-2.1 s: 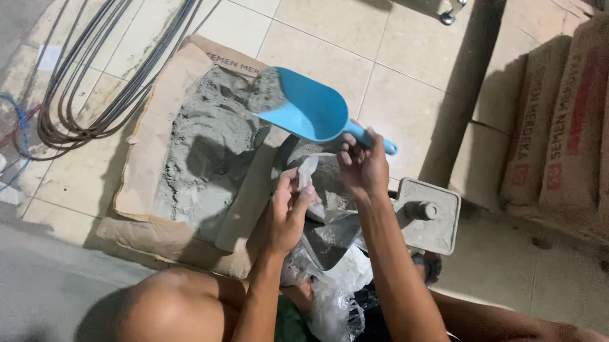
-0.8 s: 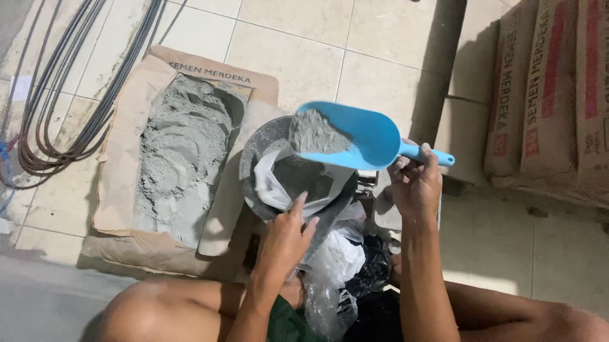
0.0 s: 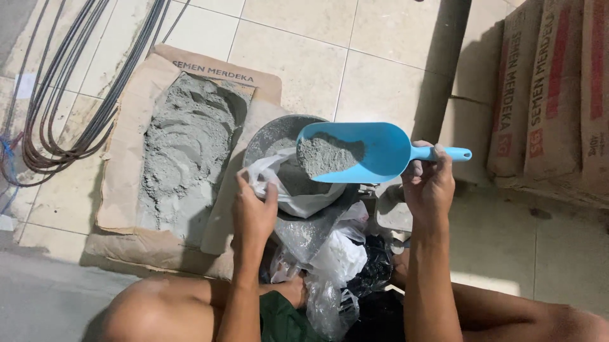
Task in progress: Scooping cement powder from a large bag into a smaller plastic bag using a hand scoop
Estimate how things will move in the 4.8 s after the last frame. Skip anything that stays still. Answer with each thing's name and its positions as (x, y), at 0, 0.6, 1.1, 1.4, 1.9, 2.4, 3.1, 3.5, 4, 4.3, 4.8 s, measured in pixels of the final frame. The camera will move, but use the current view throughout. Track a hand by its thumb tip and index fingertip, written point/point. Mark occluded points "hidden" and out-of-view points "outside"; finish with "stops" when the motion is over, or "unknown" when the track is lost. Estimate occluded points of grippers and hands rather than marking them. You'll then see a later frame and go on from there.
blue plastic hand scoop: (373, 153) (369, 163) (360, 160) (359, 161) (380, 161) (381, 155) (376, 157) (371, 162) (364, 164) (380, 147) (384, 141)
left hand: (270, 186)/(248, 178) (272, 172)/(273, 152) (272, 175)/(273, 153) (271, 170)/(269, 147) (278, 172)/(260, 145) (353, 209)/(337, 196) (342, 212)/(331, 199) (325, 219)/(324, 220) (335, 216)/(331, 221) (341, 197)/(314, 191) (338, 167)/(336, 183)
right hand: (442, 147)/(419, 141) (437, 148)/(413, 144) (423, 148)/(401, 145) (422, 148)/(400, 146) (445, 147)/(423, 146) (443, 148)/(424, 146) (442, 149)/(420, 143) (433, 150)/(413, 148) (424, 149)/(404, 148) (443, 148)/(424, 143) (450, 150)/(433, 143)

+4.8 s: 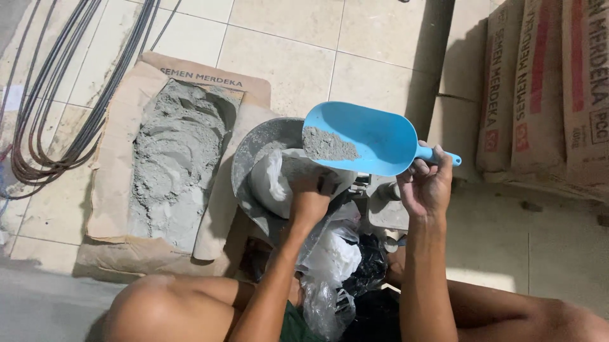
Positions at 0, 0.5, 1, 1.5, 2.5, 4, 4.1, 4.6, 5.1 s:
blue plastic hand scoop: (375, 141) (370, 155) (346, 169) (343, 168) (350, 114) (337, 172) (321, 177) (328, 173) (322, 171)
small translucent plastic bag of cement: (295, 181) (295, 183) (291, 182) (293, 177) (302, 178) (297, 185) (304, 185) stops
left hand: (330, 167)/(329, 184) (282, 170)/(285, 160) (265, 182)/(259, 188) (274, 182)/(283, 185) (262, 178)/(273, 178) (269, 171)/(288, 179) (273, 174)/(291, 183) (269, 173)/(288, 183) (265, 172)/(284, 176)
right hand: (440, 147)/(423, 141) (441, 146)/(420, 143) (400, 147)/(381, 150) (397, 144)/(380, 147) (410, 148)/(398, 141) (370, 177)/(363, 171) (335, 191)/(326, 186) (349, 187)/(340, 185) (330, 192)/(331, 193)

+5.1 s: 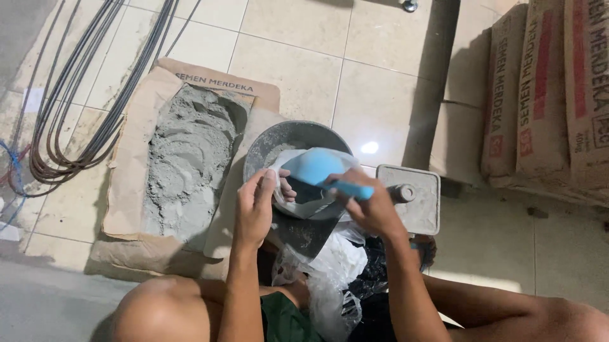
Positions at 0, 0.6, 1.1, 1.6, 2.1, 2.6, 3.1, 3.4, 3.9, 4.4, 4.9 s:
blue plastic hand scoop: (325, 170) (321, 176) (313, 161) (323, 157) (319, 164) (338, 128) (200, 109) (194, 131) (184, 138) (197, 106) (244, 107)
small translucent plastic bag of cement: (312, 184) (310, 185) (305, 183) (303, 186) (290, 175) (288, 175) (295, 173) (283, 176) (281, 180) (281, 179) (293, 180)
left hand: (270, 172)/(289, 176) (283, 169)/(264, 176) (273, 166)/(259, 161) (260, 181)/(265, 173) (261, 181)/(265, 162) (251, 182)/(257, 165) (266, 190)/(270, 181) (263, 187)/(268, 181) (265, 188)/(270, 180) (260, 184)/(255, 177) (279, 184)/(275, 197)
right hand: (334, 190)/(335, 192) (333, 193)/(332, 190) (332, 172)/(321, 161) (339, 163)/(338, 162) (353, 187)/(343, 173) (374, 74)/(365, 91) (212, 96)/(210, 98) (197, 119)/(209, 124) (185, 113)/(194, 128) (235, 76)/(237, 91) (309, 114)/(294, 119)

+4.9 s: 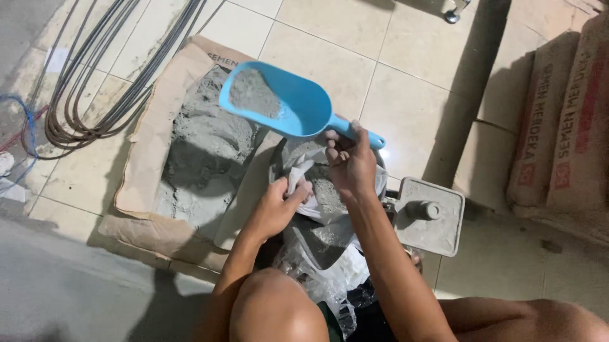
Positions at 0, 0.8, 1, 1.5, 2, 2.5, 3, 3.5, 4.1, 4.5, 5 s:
blue plastic hand scoop: (291, 104) (355, 105) (364, 127) (410, 160) (401, 170) (381, 161) (373, 139) (360, 121) (356, 122) (388, 118) (395, 181)
small translucent plastic bag of cement: (328, 185) (337, 186) (340, 185) (338, 188) (338, 191) (337, 190) (338, 181) (332, 183) (336, 189) (342, 184) (331, 188)
left hand: (314, 188)/(307, 200) (302, 177)/(298, 176) (312, 171)/(282, 154) (305, 165)/(299, 175) (315, 174)/(304, 192) (312, 169)/(297, 174) (300, 153)/(294, 165) (254, 105)/(297, 171) (324, 176)/(312, 177) (324, 169)/(299, 165) (311, 173)/(297, 178)
right hand: (357, 121)/(340, 124) (416, 138)/(394, 138) (438, 146)/(415, 147) (494, 166)/(462, 157) (474, 164)/(446, 159) (456, 162)/(429, 163) (432, 175)/(415, 161) (412, 162)/(395, 146) (412, 161)/(395, 146) (450, 161)/(430, 143) (466, 174)/(442, 171)

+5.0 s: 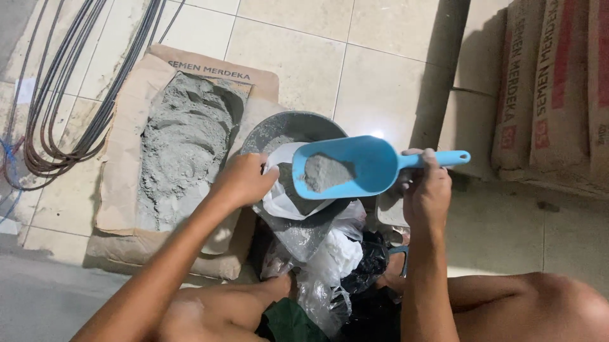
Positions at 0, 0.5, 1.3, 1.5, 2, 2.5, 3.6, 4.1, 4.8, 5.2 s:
blue plastic hand scoop: (364, 166) (352, 170) (359, 165) (363, 166) (400, 143) (392, 133) (335, 100) (249, 111) (156, 168) (169, 148)
small translucent plastic bag of cement: (301, 182) (304, 181) (302, 189) (306, 188) (304, 166) (304, 177) stops
left hand: (276, 170)/(266, 177) (280, 160)/(271, 173) (288, 148)/(291, 132) (299, 131)/(302, 129) (328, 203)/(321, 207) (345, 185)/(335, 183) (272, 181)/(278, 185) (293, 201)/(290, 190) (280, 201)/(287, 188) (282, 204)/(292, 197)
right hand: (431, 150)/(408, 150) (406, 154)/(387, 161) (412, 154)/(393, 160) (410, 169)/(400, 164) (470, 162)/(451, 154) (463, 156)/(445, 146) (396, 140)/(384, 126) (281, 83)/(283, 90) (169, 171)/(170, 170) (168, 130)/(174, 140)

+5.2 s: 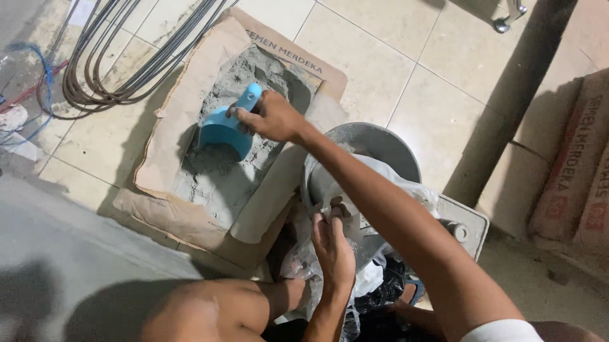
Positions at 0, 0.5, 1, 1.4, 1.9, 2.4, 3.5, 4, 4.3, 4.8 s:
blue plastic hand scoop: (229, 128) (236, 129) (244, 129) (283, 108) (325, 104) (371, 143) (439, 211) (421, 208) (416, 212) (425, 210)
small translucent plastic bag of cement: (366, 198) (363, 196) (366, 202) (368, 211) (368, 208) (364, 212) (362, 211) (365, 212) (370, 214) (373, 215)
left hand: (336, 220)/(345, 215) (332, 213)/(343, 206) (334, 215)/(341, 201) (338, 214)/(344, 210) (342, 220)/(347, 218) (341, 222)/(344, 209) (336, 214)/(323, 201) (351, 214)/(331, 207) (352, 217)/(352, 220) (355, 220)/(351, 210)
right hand: (236, 110)/(236, 120) (250, 97)/(252, 114) (273, 98)/(264, 109) (343, 96)/(330, 107) (396, 132)/(376, 133) (439, 185)/(414, 184) (523, 222)/(494, 211) (491, 213)/(467, 210) (487, 210)/(463, 210) (495, 213)/(467, 211)

